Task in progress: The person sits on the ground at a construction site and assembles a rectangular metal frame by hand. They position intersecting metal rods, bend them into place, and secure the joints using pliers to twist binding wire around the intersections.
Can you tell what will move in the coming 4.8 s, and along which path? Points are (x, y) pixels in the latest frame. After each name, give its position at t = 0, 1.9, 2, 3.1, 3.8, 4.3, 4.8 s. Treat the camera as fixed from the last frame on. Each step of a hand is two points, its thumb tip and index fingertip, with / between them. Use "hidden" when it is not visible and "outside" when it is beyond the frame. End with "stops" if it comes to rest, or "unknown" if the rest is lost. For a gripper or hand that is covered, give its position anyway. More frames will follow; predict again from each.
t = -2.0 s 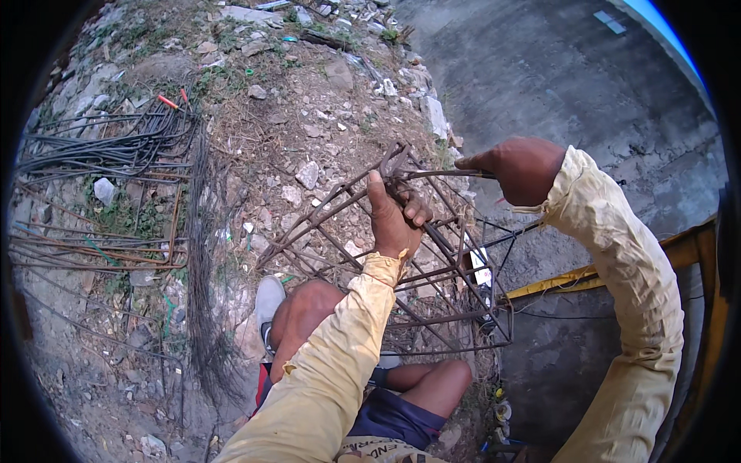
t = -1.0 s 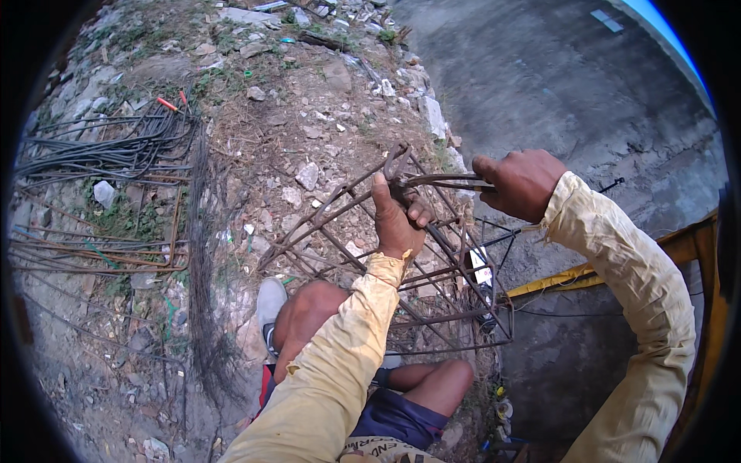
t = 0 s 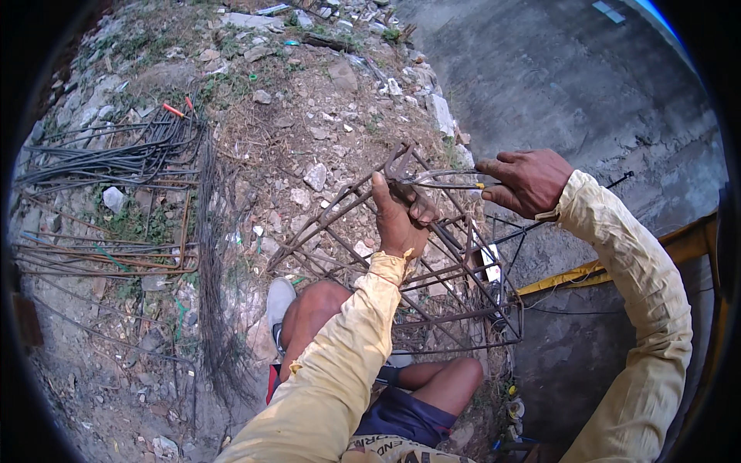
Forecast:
long steel tying pliers with yellow-marked handles: (457, 181) (461, 178) (463, 177) (459, 200) (458, 209) (464, 195) (438, 181)
left hand: (364, 177)/(409, 197) (363, 175)/(410, 185) (363, 176)/(411, 185) (363, 175)/(408, 190) (360, 178)/(410, 184) (361, 191)/(407, 196) (390, 229)/(375, 219)
right hand: (486, 192)/(489, 168) (496, 208)/(501, 166) (495, 203)/(502, 158) (472, 230)/(492, 198) (479, 254)/(482, 239) (488, 206)/(492, 210) (454, 194)/(470, 185)

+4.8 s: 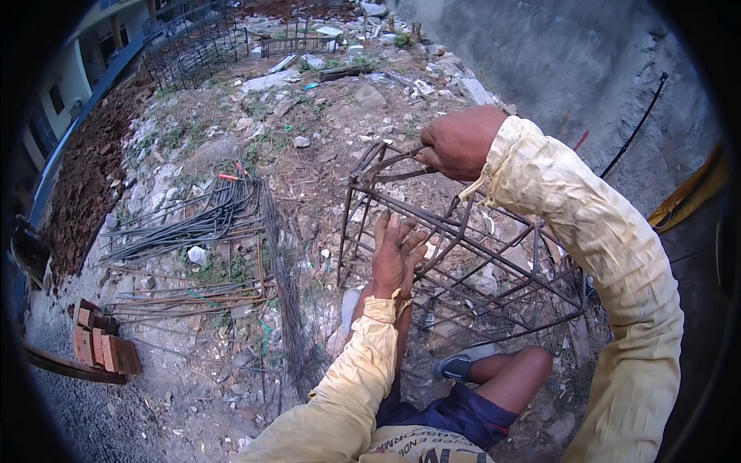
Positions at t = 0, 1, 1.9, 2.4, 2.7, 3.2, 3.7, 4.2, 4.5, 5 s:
long steel tying pliers with yellow-marked handles: (408, 163) (414, 169) (559, 236) (586, 334) (598, 322) (523, 349) (481, 358) (496, 340) (501, 345) (484, 337)
short piece of thin binding wire: hidden (340, 202) (386, 175) (397, 290) (425, 319) (465, 357) (465, 359) (455, 232) hidden hidden
left hand: (391, 220)/(392, 216) (366, 206)/(354, 205) (366, 197)/(404, 210) (403, 300)/(400, 304) (405, 335)/(400, 324) (465, 371)/(459, 353) (468, 367)/(461, 367) (459, 246)/(439, 214) (453, 254)/(437, 223) (449, 262)/(430, 225)
right hand: (425, 168)/(446, 154) (437, 161)/(443, 157) (584, 253)/(595, 244) (589, 330)/(581, 318) (592, 340)/(589, 314) (496, 355)/(506, 343) (477, 358)/(482, 348) (475, 355)/(478, 336) (478, 356)/(478, 354) (459, 346)/(455, 351)

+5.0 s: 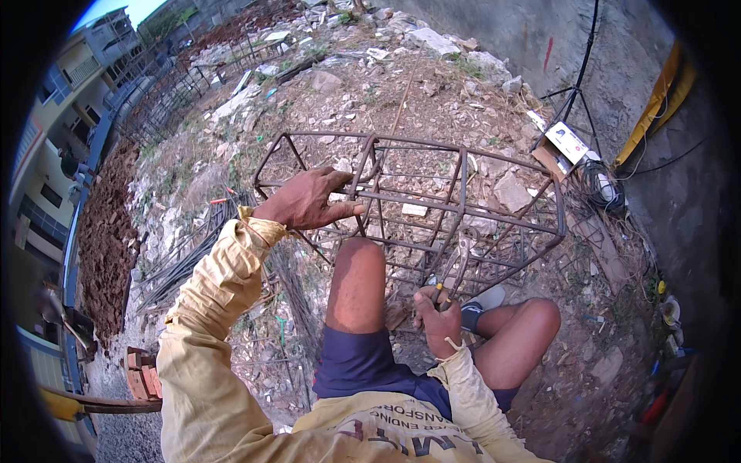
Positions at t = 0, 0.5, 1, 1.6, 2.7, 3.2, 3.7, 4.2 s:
long steel tying pliers with yellow-marked handles: (448, 281) (443, 283) (438, 283) (437, 281) (443, 297) (418, 271) (399, 232) (394, 211)
left hand: (360, 210)/(344, 181) (365, 207)/(326, 202) (363, 207)/(330, 197) (365, 207)/(339, 198) (372, 206)/(348, 203) (363, 211)/(341, 202) (356, 214)/(341, 201) (347, 173)/(341, 178)
right hand: (419, 295)/(418, 302) (416, 293)/(417, 302) (410, 290)/(408, 296) (410, 289)/(408, 292) (415, 303)/(417, 305) (386, 275)/(385, 281) (366, 235)/(364, 239) (363, 217)/(366, 218)

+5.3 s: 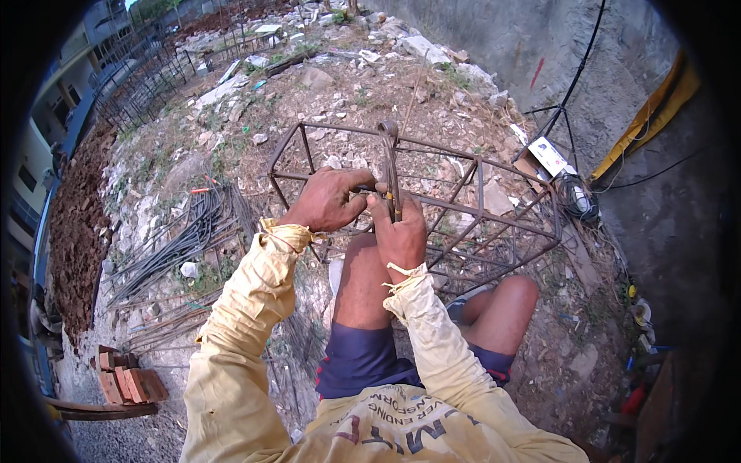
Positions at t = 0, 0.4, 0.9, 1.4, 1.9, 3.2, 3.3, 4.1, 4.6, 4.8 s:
long steel tying pliers with yellow-marked handles: (393, 185) (407, 186) (396, 199) (417, 208) (403, 213) (358, 205) (357, 204) (369, 212) (389, 250) (392, 244)
left hand: (365, 198)/(373, 184) (365, 193)/(369, 178) (366, 197)/(368, 178) (373, 193)/(372, 178) (371, 185)/(361, 185) (344, 200)/(348, 190) (342, 201)/(347, 191) (345, 193)/(345, 189) stops
right hand: (374, 199)/(385, 187) (395, 205)/(400, 196) (392, 209)/(396, 205) (393, 212)/(396, 207) (380, 219)/(383, 216) (354, 222)/(360, 218) (354, 223)/(359, 219) (364, 225)/(372, 220) (367, 245)/(368, 234) (365, 238)/(367, 229)

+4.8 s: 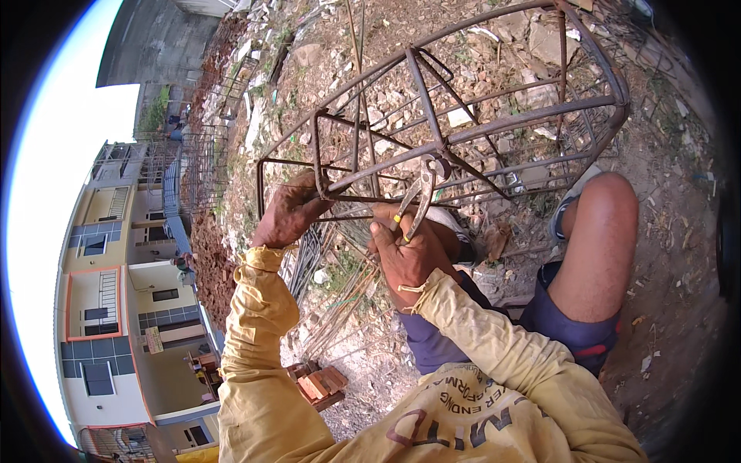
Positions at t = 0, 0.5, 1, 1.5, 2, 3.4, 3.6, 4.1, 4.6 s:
long steel tying pliers with yellow-marked handles: (412, 211) (400, 182) (388, 199) (384, 204) (370, 218) (368, 218) (373, 211) (385, 197) (398, 197)
left hand: (331, 200)/(333, 192) (341, 196)/(347, 185) (338, 195)/(340, 191) (339, 204)/(340, 190) (340, 201)/(348, 193) (340, 208)/(355, 194) (340, 211)/(355, 195) (343, 221)/(360, 200) (346, 194)/(352, 181)
right hand: (374, 226)/(374, 213) (371, 199)/(372, 199) (359, 214)/(361, 206) (354, 219)/(356, 207) (346, 245)/(344, 212) (344, 243)/(347, 200) (348, 236)/(352, 195) (365, 222)/(371, 203) (369, 212)/(377, 205)

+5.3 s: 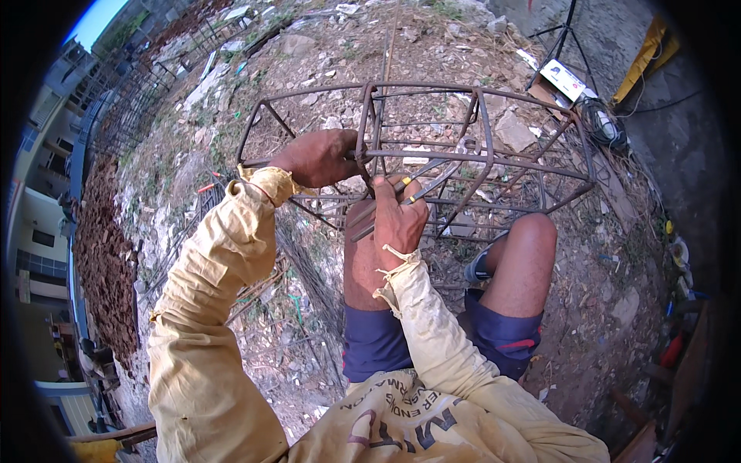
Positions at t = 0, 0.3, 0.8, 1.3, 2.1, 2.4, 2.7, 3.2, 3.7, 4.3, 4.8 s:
long steel tying pliers with yellow-marked handles: (415, 186) (420, 184) (410, 198) (422, 246) (422, 236) (421, 238) (414, 234) (417, 244) (409, 244) (407, 251) (392, 250)
short piece of thin binding wire: (366, 171) (368, 174) (366, 178) (376, 187) (374, 187) (374, 186) (375, 182) (368, 178) (363, 178) (358, 184) (351, 179)
left hand: (362, 167)/(358, 153) (365, 170)/(370, 153) (358, 181)/(364, 172) (364, 179)/(366, 172) (361, 180)/(366, 171) (361, 180)/(366, 171) (366, 184)/(365, 169) (365, 174)/(368, 158) (352, 172)/(347, 167) (344, 182)/(342, 174) (352, 190)/(343, 173)
right hand: (383, 178)/(384, 189) (389, 175)/(387, 182) (393, 190)/(381, 190) (427, 267)/(417, 231) (425, 251)/(412, 222) (421, 248)/(414, 227) (417, 256)/(406, 255) (438, 236)/(408, 269) (424, 269)/(406, 275) (417, 275)/(405, 286) (409, 268)/(389, 266)

